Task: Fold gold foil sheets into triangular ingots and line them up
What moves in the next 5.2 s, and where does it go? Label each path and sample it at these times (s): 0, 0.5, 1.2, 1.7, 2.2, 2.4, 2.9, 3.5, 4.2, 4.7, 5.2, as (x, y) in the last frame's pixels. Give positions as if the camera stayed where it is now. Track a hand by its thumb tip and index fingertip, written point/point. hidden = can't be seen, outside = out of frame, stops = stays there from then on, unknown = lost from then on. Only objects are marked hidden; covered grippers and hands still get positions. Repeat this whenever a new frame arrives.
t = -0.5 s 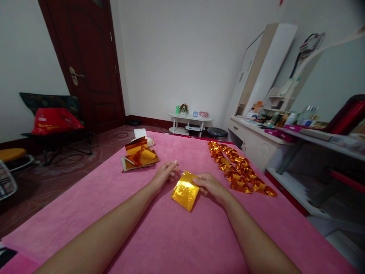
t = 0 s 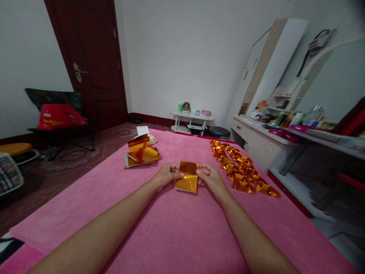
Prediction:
left hand: (187, 175)/(186, 173) (187, 175)/(186, 174) (188, 173)/(187, 173) (189, 173)/(186, 175) (190, 172)/(187, 175) (186, 167)/(185, 171) (185, 167)/(184, 173) (186, 171)/(186, 161) (177, 191)/(187, 190) (181, 193)/(187, 186) (182, 184)/(181, 188)
right hand: (197, 171)/(197, 169) (196, 174)/(194, 164) (196, 174)/(194, 163) (198, 171)/(194, 166) (198, 169)/(196, 168) (203, 167)/(202, 168) (203, 167)/(201, 162) (203, 168)/(201, 168) (204, 192)/(200, 194) (203, 193)/(201, 193) (200, 187)/(201, 190)

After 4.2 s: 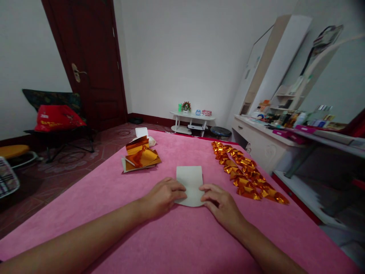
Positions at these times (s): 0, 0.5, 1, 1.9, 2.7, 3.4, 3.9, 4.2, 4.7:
left hand: (178, 199)/(188, 198) (182, 201)/(188, 193) (183, 191)/(181, 195) (178, 191)/(175, 195) (178, 191)/(176, 193) (178, 190)/(178, 193) (178, 192)/(177, 195) (177, 190)/(175, 194) (177, 189)/(175, 194)
right hand: (207, 200)/(202, 202) (205, 201)/(203, 201) (202, 194)/(204, 197) (205, 193)/(207, 198) (205, 192)/(207, 198) (205, 193)/(205, 198) (205, 191)/(205, 198) (204, 194)/(207, 199) (206, 191)/(208, 198)

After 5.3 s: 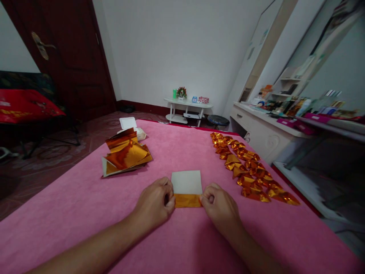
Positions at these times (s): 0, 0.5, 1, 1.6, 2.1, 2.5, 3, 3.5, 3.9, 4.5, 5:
gold foil sheet: (187, 190) (187, 190) (189, 190) (191, 193) (191, 191) (190, 190) (186, 192) (185, 192) (187, 185) (181, 212) (185, 206)
left hand: (171, 197)/(169, 203) (171, 198)/(169, 201) (175, 200)/(182, 193) (182, 209)/(185, 206) unknown
right hand: (206, 197)/(208, 204) (205, 197)/(205, 201) (205, 198)/(203, 196) (163, 226)/(181, 189) (186, 246)/(198, 203) (186, 243)/(197, 203) (154, 250)/(175, 195) (213, 221)/(204, 192) (198, 193)/(191, 190) (203, 199)/(195, 191) (203, 197)/(201, 192)

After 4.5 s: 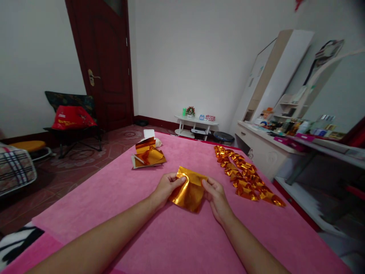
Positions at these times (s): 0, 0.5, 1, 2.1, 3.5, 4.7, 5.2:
gold foil sheet: (189, 190) (191, 187) (202, 192) (189, 169) (198, 169) (194, 175) (195, 177)
left hand: (187, 179)/(189, 181) (188, 182)/(190, 177) (198, 187)/(198, 191) (189, 176)/(188, 175) (190, 178)/(190, 183) (185, 177)/(186, 176) (186, 176)/(183, 167)
right hand: (203, 181)/(198, 178) (203, 181)/(202, 180) (209, 175)/(208, 176) (196, 180)/(194, 185) (212, 175)/(207, 176) (204, 181)/(204, 179) (207, 179)/(208, 171)

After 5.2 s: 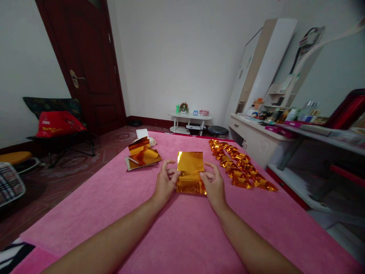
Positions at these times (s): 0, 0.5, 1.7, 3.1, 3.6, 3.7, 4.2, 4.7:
left hand: (181, 172)/(178, 164) (186, 183)/(190, 175) (184, 177)/(186, 175) (186, 180)/(188, 178) (185, 180)/(189, 174) (185, 179)/(189, 174) (183, 176)/(185, 173) (184, 179)/(185, 173)
right hand: (202, 173)/(203, 165) (199, 175)/(197, 172) (199, 175)/(198, 174) (196, 182)/(193, 171) (197, 178)/(195, 173) (200, 175)/(198, 171) (195, 183)/(195, 171) (198, 178)/(199, 171)

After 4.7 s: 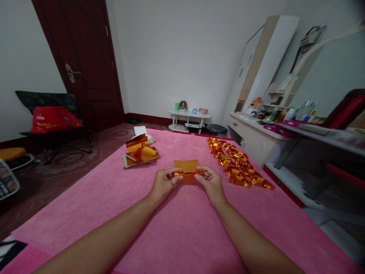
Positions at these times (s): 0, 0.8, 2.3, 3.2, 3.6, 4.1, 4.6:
gold foil sheet: (187, 170) (191, 175) (191, 175) (191, 185) (190, 192) (191, 184) (193, 183)
left hand: (182, 176)/(183, 171) (183, 176)/(183, 176) (187, 180)/(189, 182) (185, 176)/(183, 174) (188, 183)/(189, 186) (191, 176)/(194, 179) (191, 171)/(189, 176)
right hand: (196, 175)/(197, 168) (198, 173)/(201, 167) (201, 171)/(201, 172) (204, 169)/(200, 168) (197, 174)/(198, 171) (198, 173)/(194, 177) (207, 172)/(202, 177)

